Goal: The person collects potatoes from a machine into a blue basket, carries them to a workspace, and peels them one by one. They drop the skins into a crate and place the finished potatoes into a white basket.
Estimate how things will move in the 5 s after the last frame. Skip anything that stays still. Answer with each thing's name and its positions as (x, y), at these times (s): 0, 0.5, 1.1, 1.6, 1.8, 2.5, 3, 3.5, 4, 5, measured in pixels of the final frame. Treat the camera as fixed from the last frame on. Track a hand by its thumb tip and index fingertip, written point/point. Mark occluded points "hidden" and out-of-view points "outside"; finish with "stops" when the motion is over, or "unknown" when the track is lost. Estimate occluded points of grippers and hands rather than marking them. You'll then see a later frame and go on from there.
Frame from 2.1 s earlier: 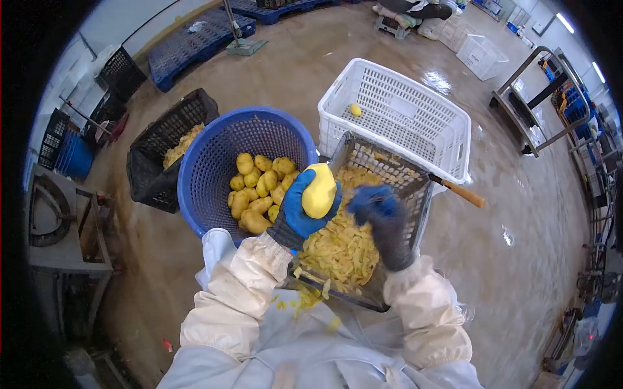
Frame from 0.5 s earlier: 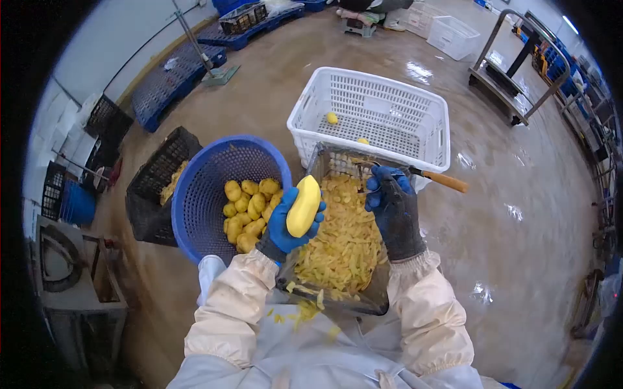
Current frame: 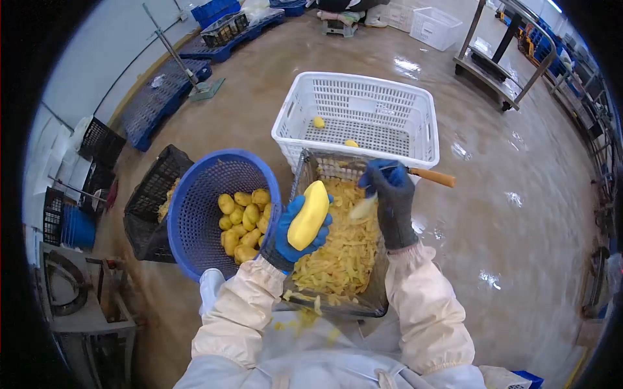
long peeled potato: (309, 215) (309, 218) (308, 214) (312, 141) (313, 127) (330, 127) stops
round yellow potato: (261, 197) (261, 197) (261, 197) hidden hidden hidden (249, 198) (269, 237) (265, 228) (271, 241)
metal vegetable peeler: (375, 168) (362, 174) (384, 169) (363, 171) (359, 185) (316, 191) (316, 198) (268, 248) (266, 242) (330, 195)
left hand: (299, 196)/(328, 199) (291, 200)/(317, 205) (293, 194)/(317, 200) (292, 134)/(308, 133) (250, 148)/(265, 146) (260, 201)/(255, 190) (255, 200)/(255, 198) (262, 238)/(269, 221) (241, 223)/(262, 207) (252, 223)/(277, 219)
right hand: (360, 175)/(359, 173) (349, 186)/(347, 185) (379, 166)/(377, 170) (372, 172)/(369, 175) (372, 176)/(367, 178) (321, 190)/(321, 194) (320, 192)/(318, 196) (269, 252)/(272, 245) (275, 230)/(278, 228) (331, 179)/(331, 183)

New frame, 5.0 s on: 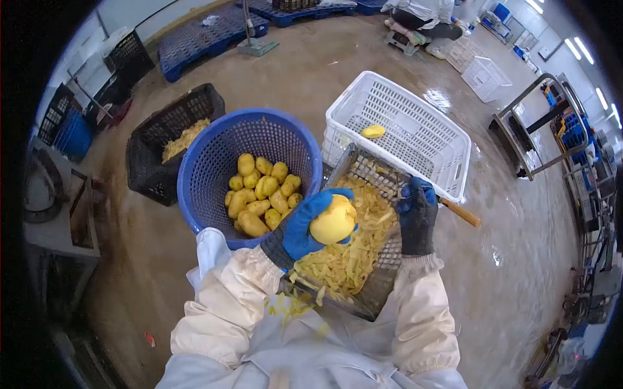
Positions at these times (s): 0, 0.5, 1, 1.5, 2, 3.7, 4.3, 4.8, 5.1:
round yellow potato: (332, 219) (329, 212) (327, 213) (331, 214) (335, 209) (337, 221) (343, 222) (331, 204) (337, 205)
metal vegetable peeler: (399, 196) (344, 215) (392, 192) (343, 212) (338, 227) (389, 194) (400, 184) (353, 214) (347, 208)
left hand: (323, 195)/(347, 200) (323, 212)/(336, 197) (313, 186)/(339, 196) (322, 192)/(347, 199) (318, 191)/(344, 196) (331, 197)/(351, 200) (345, 211)/(351, 189) (309, 178)/(342, 189) (328, 182)/(350, 191)
right hand: (407, 183)/(402, 186) (369, 201)/(366, 203) (390, 191)/(389, 191) (360, 210)/(361, 205) (351, 217)/(351, 215) (385, 195)/(383, 196) (397, 195)/(392, 194) (359, 213)/(358, 212) (359, 206)/(358, 206)

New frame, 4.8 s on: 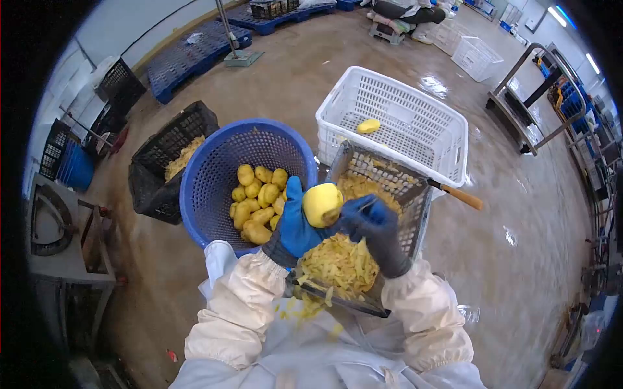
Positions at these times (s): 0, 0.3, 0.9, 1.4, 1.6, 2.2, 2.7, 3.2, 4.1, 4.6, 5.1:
metal vegetable peeler: (343, 213) (337, 207) (379, 185) (350, 195) (382, 184) (355, 193) (385, 181) (348, 203) (346, 201) (390, 172) (360, 196)
left hand: (297, 183)/(332, 189) (316, 184)/(339, 190) (308, 180)/(332, 182) (318, 192)/(341, 192) (322, 194)/(340, 190) (310, 182)/(342, 187) (313, 189)/(338, 194) (312, 185)/(337, 187) (323, 194)/(342, 194) (309, 187)/(342, 191) (333, 209)/(341, 194)
right hand: (348, 212)/(348, 210) (348, 205)/(348, 204) (385, 180)/(382, 182) (372, 190)/(369, 193) (394, 179)/(387, 181) (372, 188)/(369, 191) (390, 181)/(385, 181) (363, 199)/(363, 196) (371, 187)/(367, 193) (392, 175)/(388, 180) (365, 195)/(362, 196)

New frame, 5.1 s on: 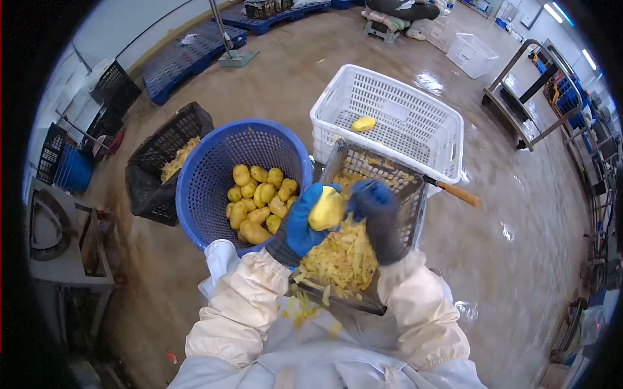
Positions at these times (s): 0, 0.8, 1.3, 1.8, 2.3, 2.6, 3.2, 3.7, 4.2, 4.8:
round yellow potato: (326, 208) (323, 202) (328, 207) (326, 206) (321, 203) (315, 205) (326, 203) (339, 168) (343, 120) (343, 120)
large oblong unpeeled potato: (253, 231) (253, 231) (253, 231) (253, 231) (253, 231) (253, 231) (253, 231) hidden hidden (263, 242)
metal vegetable peeler: (354, 194) (341, 200) (342, 198) (385, 172) (352, 191) (370, 182) (342, 196) (383, 184) (385, 179) (357, 189)
left hand: (327, 208)/(335, 192) (301, 180)/(328, 179) (323, 194)/(335, 190) (319, 194)/(328, 186) (299, 183)/(318, 186) (300, 181)/(323, 188) (311, 183)/(332, 188) (330, 155)/(340, 156) (289, 120)/(296, 123) (261, 233)/(265, 230)
right hand: (359, 193)/(356, 194) (355, 193)/(351, 196) (354, 193)/(351, 195) (382, 175)/(380, 175) (358, 188)/(355, 191) (364, 184)/(363, 184) (356, 195)/(354, 197) (397, 176)/(392, 179) (398, 177)/(391, 176) (371, 181)/(365, 184)

